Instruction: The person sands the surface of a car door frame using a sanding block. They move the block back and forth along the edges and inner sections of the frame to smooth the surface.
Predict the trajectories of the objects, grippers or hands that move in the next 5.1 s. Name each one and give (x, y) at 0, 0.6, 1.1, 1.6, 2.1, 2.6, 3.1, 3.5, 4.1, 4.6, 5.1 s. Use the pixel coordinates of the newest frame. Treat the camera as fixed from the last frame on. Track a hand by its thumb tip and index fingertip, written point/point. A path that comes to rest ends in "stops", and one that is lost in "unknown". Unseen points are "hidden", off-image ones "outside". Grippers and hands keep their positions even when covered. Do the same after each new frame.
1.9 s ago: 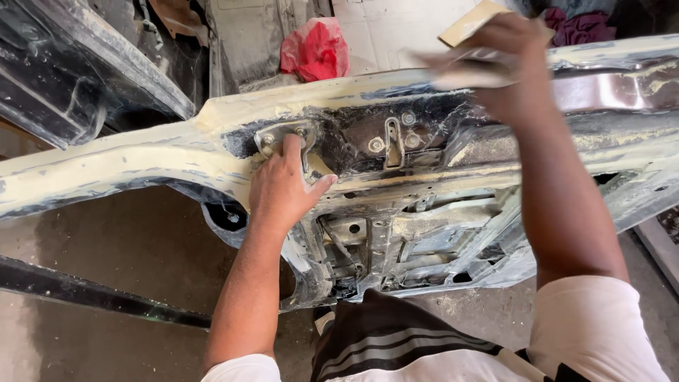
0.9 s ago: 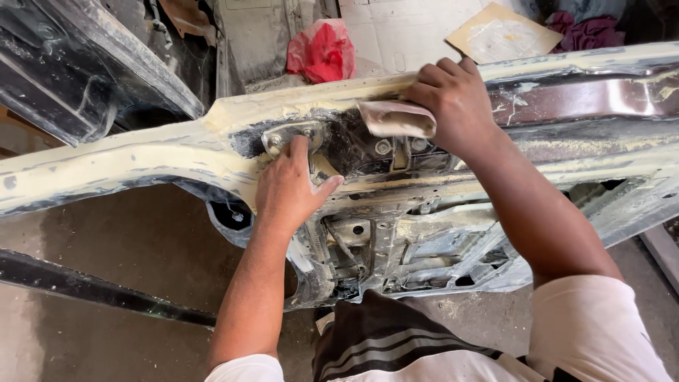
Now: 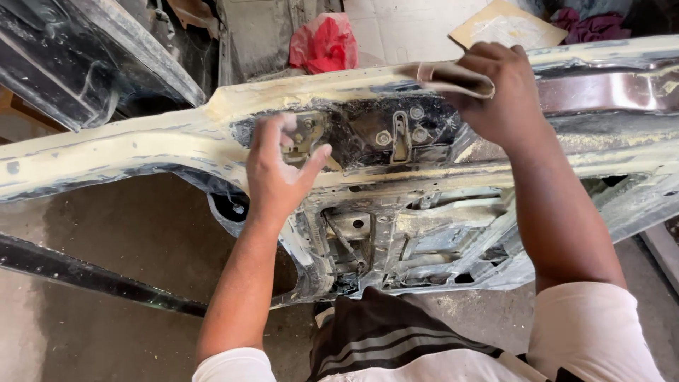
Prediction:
folded reddish-brown sandpaper: (454, 80) (236, 63) (244, 71) (252, 67) (268, 73) (348, 95) (342, 93) (356, 90) (362, 99) (325, 97) (361, 99)
left hand: (331, 156)/(296, 124) (255, 71)/(245, 56) (257, 73)/(252, 64) (269, 75)/(261, 62) (282, 82)/(278, 61) (329, 83)/(333, 84) (323, 77)/(319, 80) (333, 72)/(329, 79) (338, 69)/(331, 81) (320, 79)/(308, 86) (342, 77)/(337, 85)
right hand: (445, 90)/(445, 79) (376, 93)/(390, 34) (340, 118)/(340, 69) (275, 155)/(278, 108) (373, 130)/(395, 106) (362, 109)/(387, 60) (366, 109)/(389, 70) (369, 114)/(390, 68) (366, 117)/(391, 68) (359, 115)/(390, 67) (368, 113)/(389, 64)

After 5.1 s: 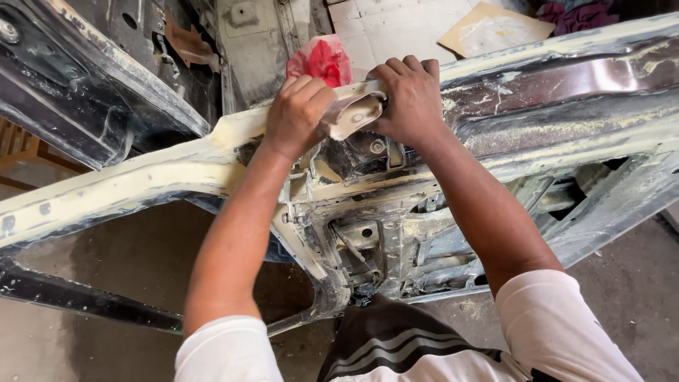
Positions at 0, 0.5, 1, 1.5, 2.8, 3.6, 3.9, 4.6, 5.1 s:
folded reddish-brown sandpaper: (353, 114) (317, 113) (357, 110) (326, 112) (328, 112) (363, 109) (362, 110) (355, 112) (294, 100)
left hand: (334, 95)/(329, 103) (314, 105)/(302, 107) (327, 93)/(333, 103) (315, 98)/(307, 107) (324, 108)/(311, 106) (342, 94)/(339, 101) (339, 89)/(337, 98) (341, 96)/(334, 102) (312, 102)/(297, 97)

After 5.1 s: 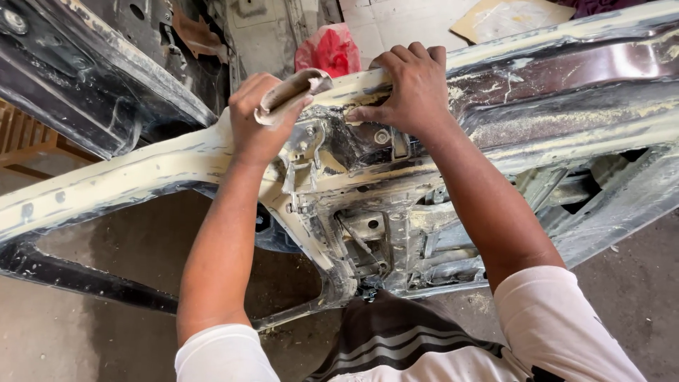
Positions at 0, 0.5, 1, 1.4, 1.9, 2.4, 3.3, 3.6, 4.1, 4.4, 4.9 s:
folded reddish-brown sandpaper: (292, 94) (313, 102) (346, 100) (326, 102) (369, 100) (335, 106) (341, 108) (348, 112) (366, 113) (356, 115) (341, 116)
left hand: (310, 96)/(295, 91) (322, 99)/(303, 97) (332, 92)/(322, 95) (328, 94)/(308, 99) (338, 91)/(339, 92) (327, 96)/(312, 99) (319, 87)/(316, 93) (331, 92)/(324, 94) (343, 86)/(334, 92) (338, 90)/(325, 94) (329, 95)/(316, 98)
right hand: (352, 125)/(380, 71) (350, 127)/(381, 68) (359, 123)/(382, 68) (358, 124)/(383, 69) (370, 117)/(380, 71) (362, 125)/(386, 73) (372, 119)/(385, 69) (373, 120)/(385, 69) (376, 119)/(387, 72) (377, 122)/(387, 71) (370, 124)/(384, 71)

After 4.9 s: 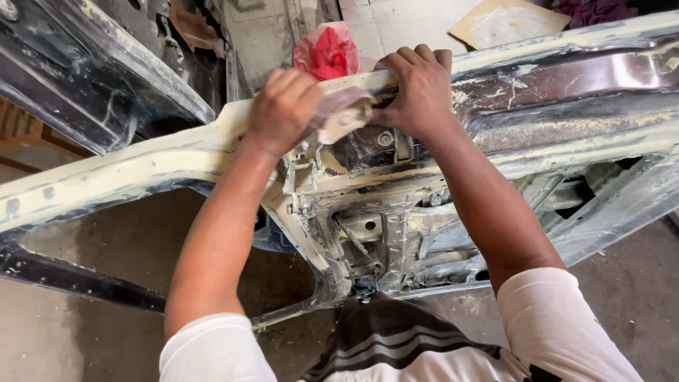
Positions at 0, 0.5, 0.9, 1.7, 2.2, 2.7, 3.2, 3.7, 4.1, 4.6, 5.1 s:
folded reddish-brown sandpaper: (342, 115) (368, 111) (372, 110) (328, 74) (330, 71) (325, 98) (295, 96) (309, 82) (293, 85) (310, 95) (326, 79)
left hand: (330, 92)/(317, 95) (348, 87)/(340, 90) (347, 83)/(341, 92) (339, 90)/(325, 75) (338, 168)/(312, 130) (341, 174)/(319, 144) (343, 176)/(320, 147) stops
right hand: (369, 124)/(385, 71) (373, 123)/(387, 73) (369, 120)/(384, 73) (341, 113)/(350, 49) (339, 85)/(349, 83) (335, 87)/(339, 82) (313, 91)/(315, 86) (326, 91)/(325, 73) (301, 96)/(311, 78) (327, 85)/(324, 80) (330, 94)/(341, 73)

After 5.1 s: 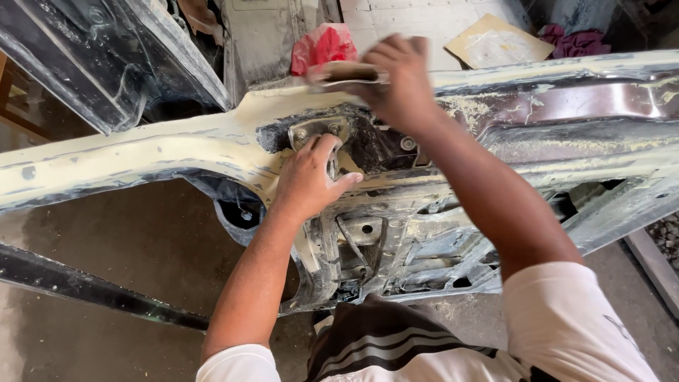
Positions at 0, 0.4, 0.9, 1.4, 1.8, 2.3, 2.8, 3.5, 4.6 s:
folded reddish-brown sandpaper: (347, 76) (323, 72) (338, 62) (349, 70) (330, 82) (350, 94) (373, 87) (311, 99) (365, 93)
left hand: (358, 179)/(336, 147) (360, 180)/(338, 144) (361, 180)/(338, 143) (360, 181)/(339, 147) (362, 183)/(341, 145) (361, 190)/(338, 142) (363, 187)/(339, 144) (364, 190)/(345, 144) (369, 195)/(348, 143)
right hand: (348, 92)/(363, 72) (329, 90)/(335, 66) (355, 87)/(358, 67) (354, 93)/(356, 73) (342, 86)/(352, 77) (362, 76)/(371, 84) (382, 80)/(391, 80) (337, 94)/(336, 85) (370, 86)/(382, 86)

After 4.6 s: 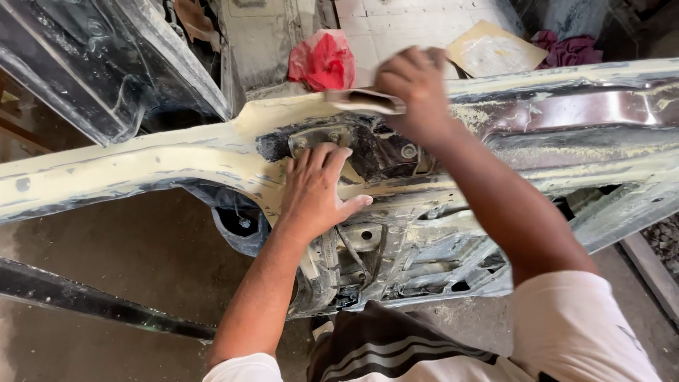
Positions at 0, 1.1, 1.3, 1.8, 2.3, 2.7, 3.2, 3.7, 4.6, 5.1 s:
folded reddish-brown sandpaper: (364, 102) (379, 102) (321, 114) (349, 104) (349, 96) (334, 104) (354, 101) (365, 89) (326, 69) (333, 58)
right hand: (369, 95)/(380, 94) (382, 93)/(394, 96) (336, 107)/(344, 97) (353, 92)/(368, 95) (364, 95)/(369, 94) (352, 102)/(352, 94) (367, 103)/(372, 97) (366, 100)/(370, 85) (339, 105)/(355, 76) (349, 86)/(355, 71)

